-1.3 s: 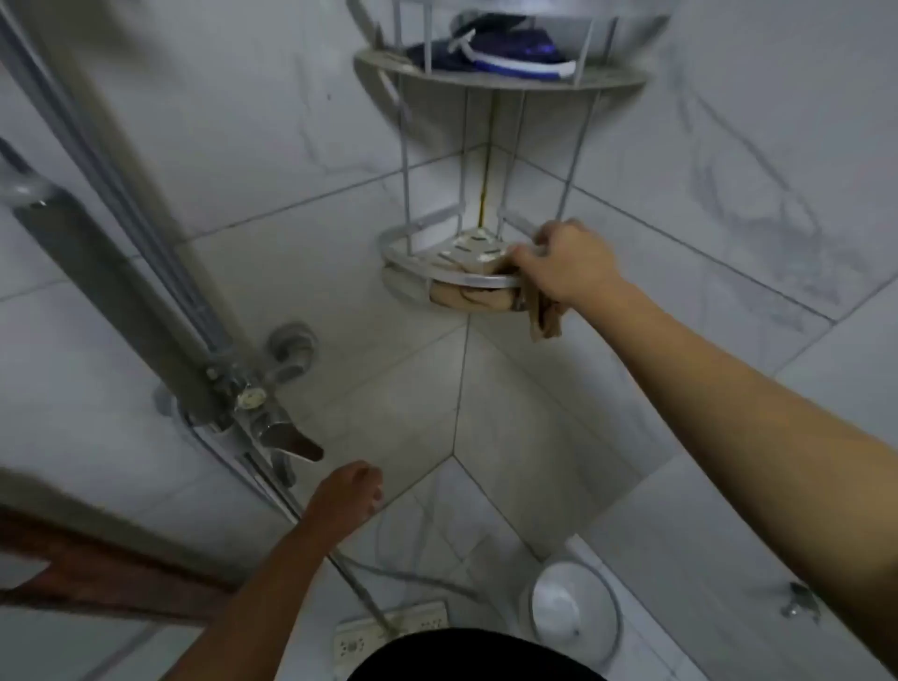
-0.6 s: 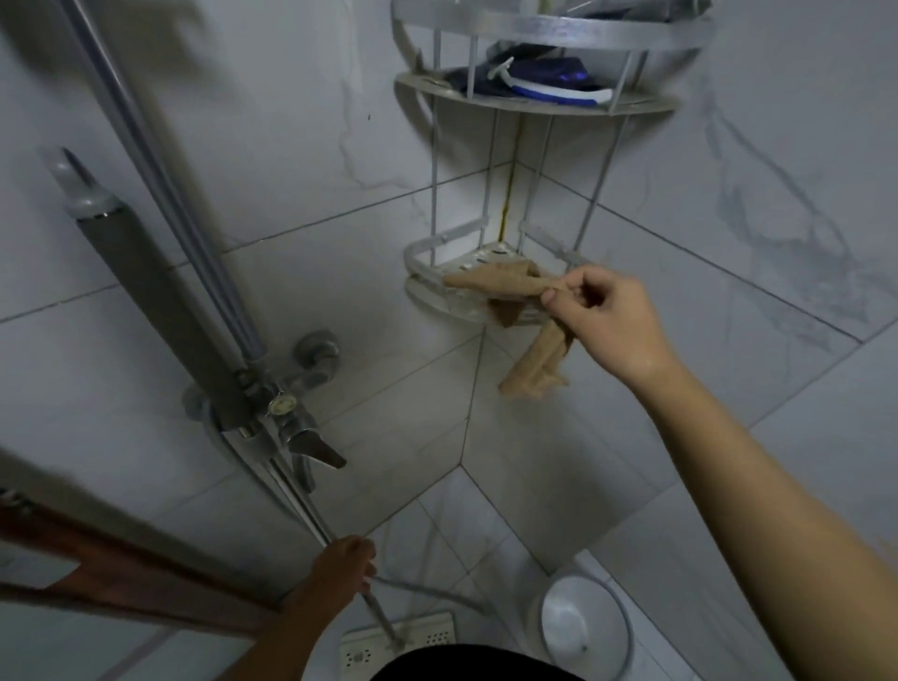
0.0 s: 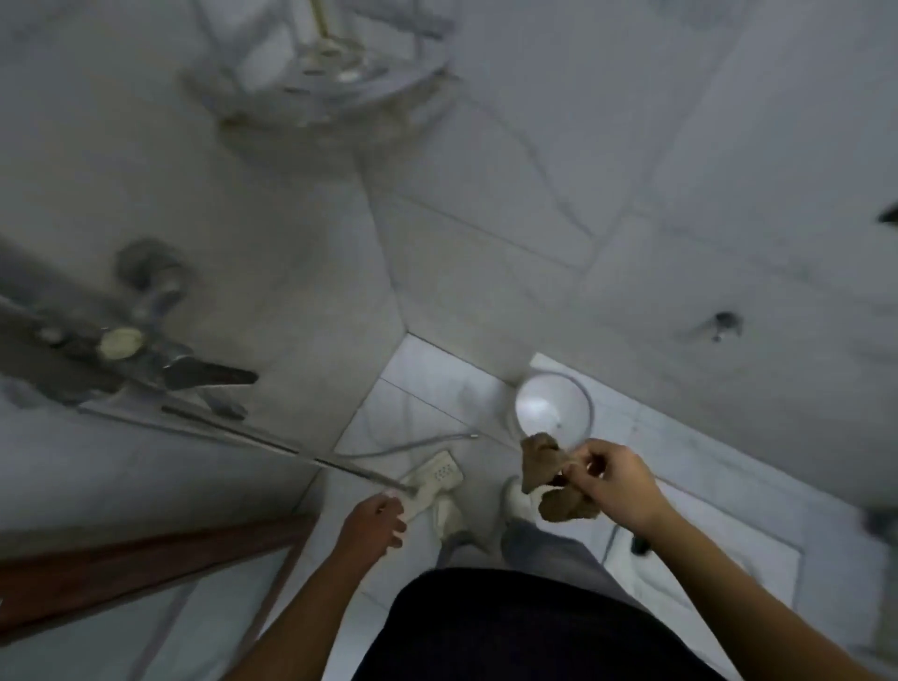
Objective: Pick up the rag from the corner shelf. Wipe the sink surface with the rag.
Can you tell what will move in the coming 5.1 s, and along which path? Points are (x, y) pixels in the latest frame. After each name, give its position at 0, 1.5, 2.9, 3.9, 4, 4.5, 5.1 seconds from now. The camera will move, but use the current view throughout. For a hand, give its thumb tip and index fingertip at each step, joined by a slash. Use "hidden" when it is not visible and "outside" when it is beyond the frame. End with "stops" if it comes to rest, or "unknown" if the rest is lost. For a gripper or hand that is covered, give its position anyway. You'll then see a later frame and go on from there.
brown cloth rag: (549, 475) outside outside hidden hidden outside outside
left hand: (394, 505)/(402, 515) outside outside outside outside outside outside
right hand: (566, 470)/(574, 478) outside outside unknown

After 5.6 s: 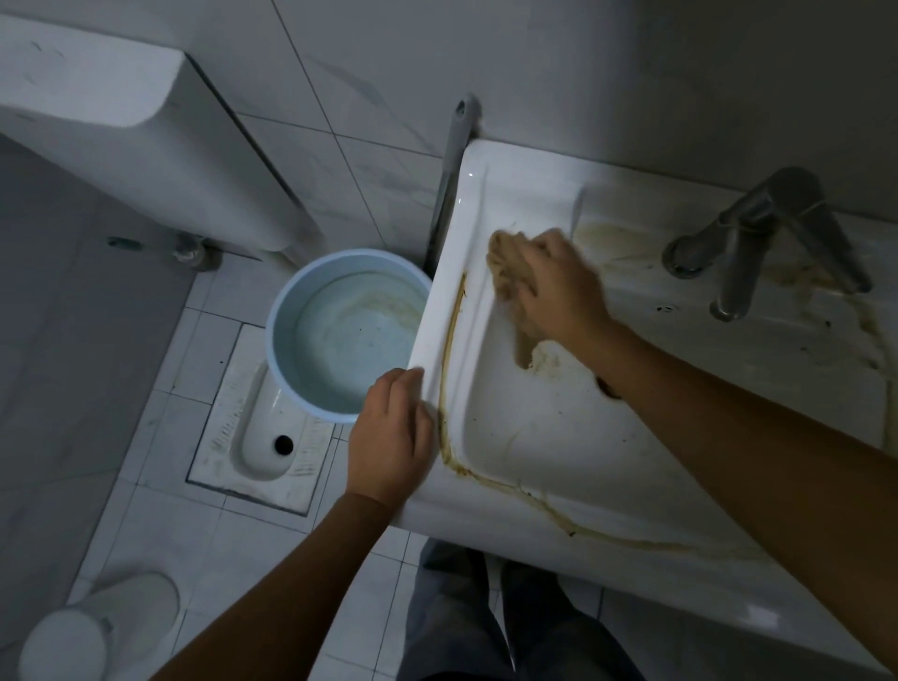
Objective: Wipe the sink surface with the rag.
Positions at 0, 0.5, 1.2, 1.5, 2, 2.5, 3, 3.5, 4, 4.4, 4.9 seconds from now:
brown cloth rag: (509, 277) (462, 299) (479, 246) (478, 315) (491, 256) (464, 369) (453, 373) (479, 435) (470, 483) (446, 435) (607, 511)
left hand: (424, 401)/(421, 371) (422, 402)/(420, 373) (423, 403)/(422, 376) (423, 402)/(421, 375) (423, 402)/(422, 375) (422, 404)/(421, 376) (421, 404)/(419, 377) (429, 482)/(407, 427) (425, 483)/(409, 428) (421, 481)/(408, 428) (456, 498)/(442, 457)
right hand: (518, 282)/(517, 239) (466, 329)/(465, 282) (472, 284)/(476, 225) (475, 344)/(479, 294) (491, 254)/(499, 219) (462, 387)/(464, 340) (448, 388)/(458, 343) (474, 451)/(473, 403) (481, 507)/(457, 456) (447, 468)/(442, 416) (613, 543)/(608, 491)

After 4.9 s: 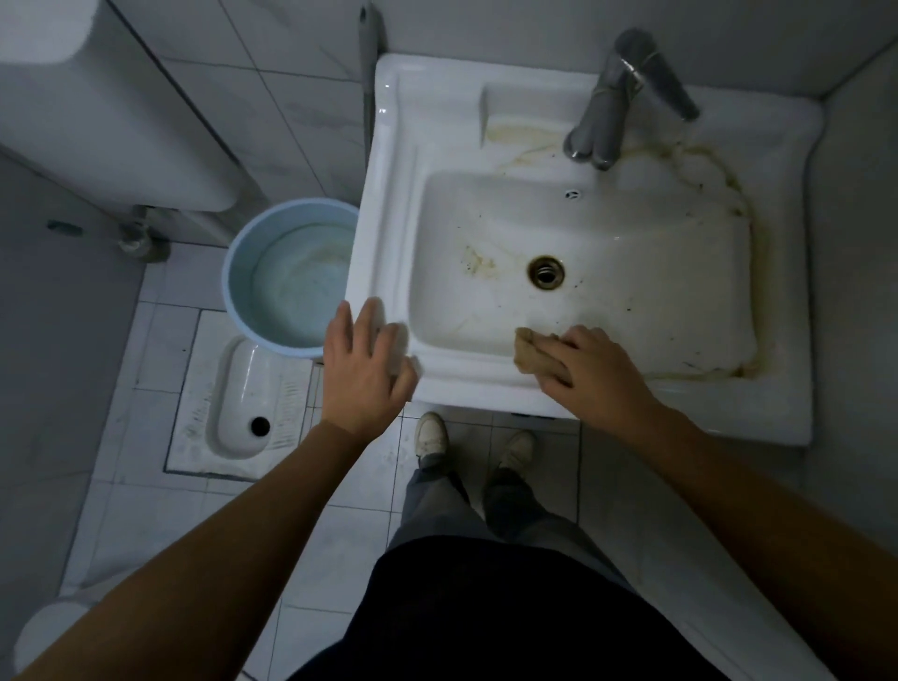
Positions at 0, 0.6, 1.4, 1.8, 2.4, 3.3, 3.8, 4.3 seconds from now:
brown cloth rag: (536, 355) (458, 347) (544, 354) (713, 365) (741, 366) (731, 255) (712, 174) (720, 157)
left hand: (406, 362)/(392, 335) (437, 368)/(426, 352) (472, 371)/(461, 352) (583, 386)/(563, 369) (574, 387)/(558, 370) (579, 386)/(555, 368) (580, 382)/(557, 370) (567, 378)/(551, 358)
right hand: (543, 378)/(536, 341) (464, 372)/(466, 340) (550, 383)/(553, 351) (713, 386)/(718, 367) (734, 394)/(750, 365) (729, 283)/(741, 250) (713, 200)/(723, 177) (720, 189)/(733, 149)

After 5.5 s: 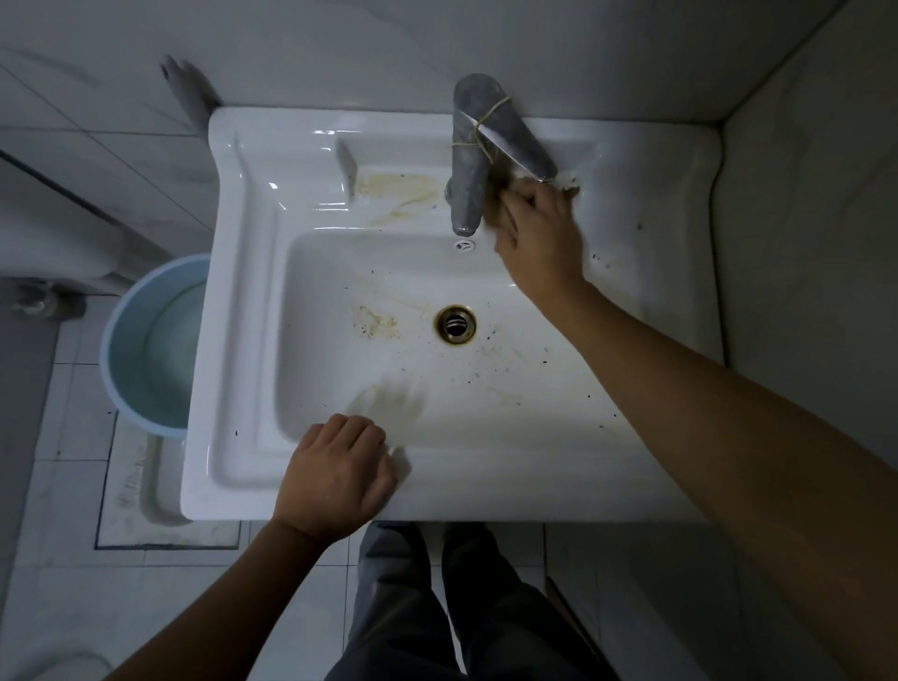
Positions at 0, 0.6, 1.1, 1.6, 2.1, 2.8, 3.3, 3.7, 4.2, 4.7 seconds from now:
brown cloth rag: (498, 192) (501, 187) (580, 235) (606, 205) (566, 180) (532, 213) (429, 249) (412, 191) (408, 194) (354, 204)
left hand: (388, 454)/(374, 453) (389, 454)/(373, 455) (387, 455)/(373, 458) (395, 452)/(375, 459) (388, 454)/(375, 457) (388, 453)/(376, 456) (388, 449)/(373, 453) (255, 393)/(250, 370) (255, 393)/(257, 360) (255, 388)/(257, 362)
right hand: (499, 227)/(504, 196) (494, 216)/(504, 185) (591, 262)/(598, 223) (621, 249)/(619, 211) (553, 207)/(582, 162) (536, 239)/(542, 202) (431, 262)/(435, 225) (407, 214)/(424, 184) (404, 229)/(419, 185) (357, 248)/(358, 200)

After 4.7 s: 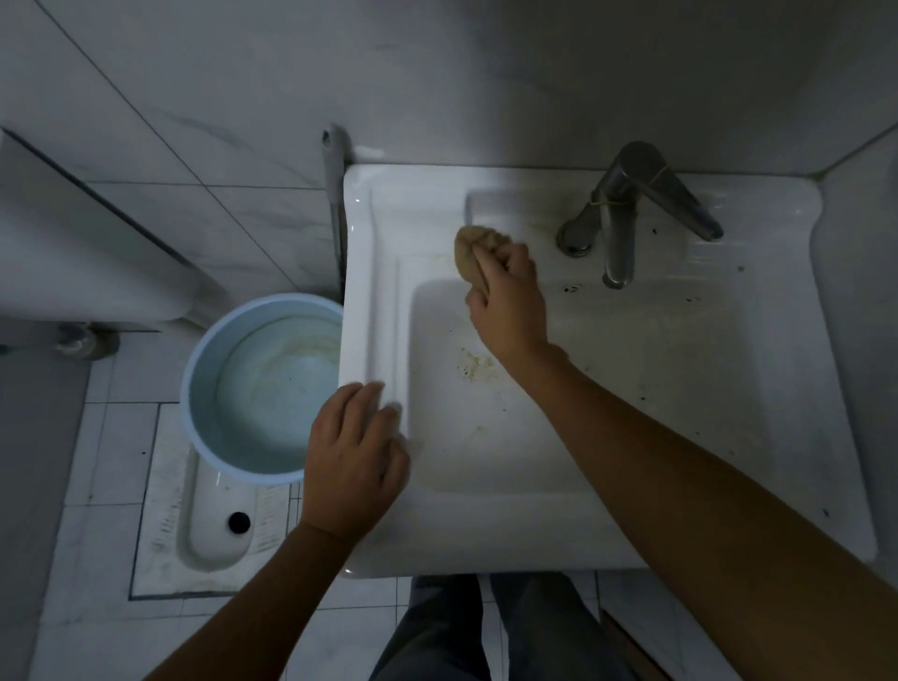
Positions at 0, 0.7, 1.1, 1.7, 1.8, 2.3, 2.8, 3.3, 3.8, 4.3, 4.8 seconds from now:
brown cloth rag: (474, 253) (523, 230) (527, 234) (456, 273) (447, 268) (395, 317) (394, 455) (432, 508) (421, 515) (636, 485) (761, 496)
left hand: (393, 439)/(389, 411) (396, 442)/(389, 412) (397, 442)/(390, 412) (395, 440)/(390, 414) (395, 440)/(390, 414) (393, 438)/(388, 409) (379, 549)/(358, 488) (370, 559)/(346, 500) (364, 568)/(341, 518) (488, 562)/(473, 521) (565, 542)/(544, 505)
right hand: (476, 295)/(477, 249) (522, 266)/(529, 230) (529, 270)/(537, 228) (478, 308)/(459, 270) (468, 308)/(451, 267) (420, 346)/(395, 308) (416, 483)/(384, 438) (462, 526)/(423, 488) (453, 546)/(423, 513) (641, 524)/(646, 501) (762, 531)/(745, 499)

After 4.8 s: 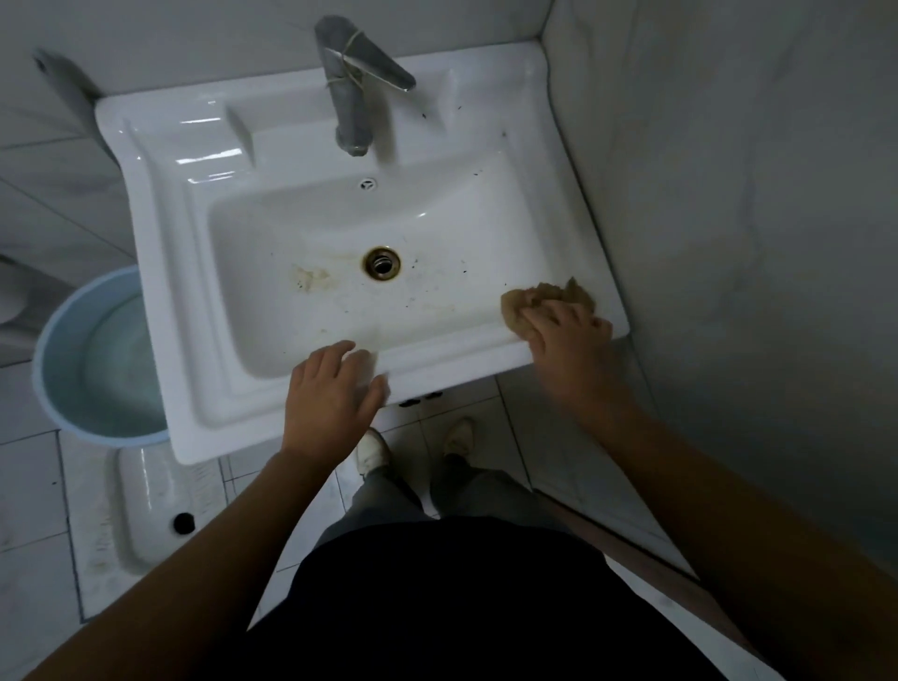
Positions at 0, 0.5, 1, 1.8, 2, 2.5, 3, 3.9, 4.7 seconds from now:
brown cloth rag: (533, 306) (538, 281) (509, 175) (430, 164) (428, 112) (398, 150) (484, 122) (382, 142) (455, 310)
left hand: (378, 380)/(364, 362) (384, 365)/(365, 360) (372, 364)/(355, 359) (369, 365)/(354, 362) (368, 367)/(356, 365) (368, 370)/(357, 367) (368, 367)/(357, 365) (368, 369)/(357, 364) (357, 377)/(351, 373)
right hand: (536, 331)/(528, 315) (542, 309)/(531, 290) (514, 214)/(507, 181) (456, 189)/(434, 167) (451, 140)/(435, 112) (421, 169)/(401, 145) (506, 152)/(489, 124) (390, 169)/(389, 149) (452, 332)/(465, 308)

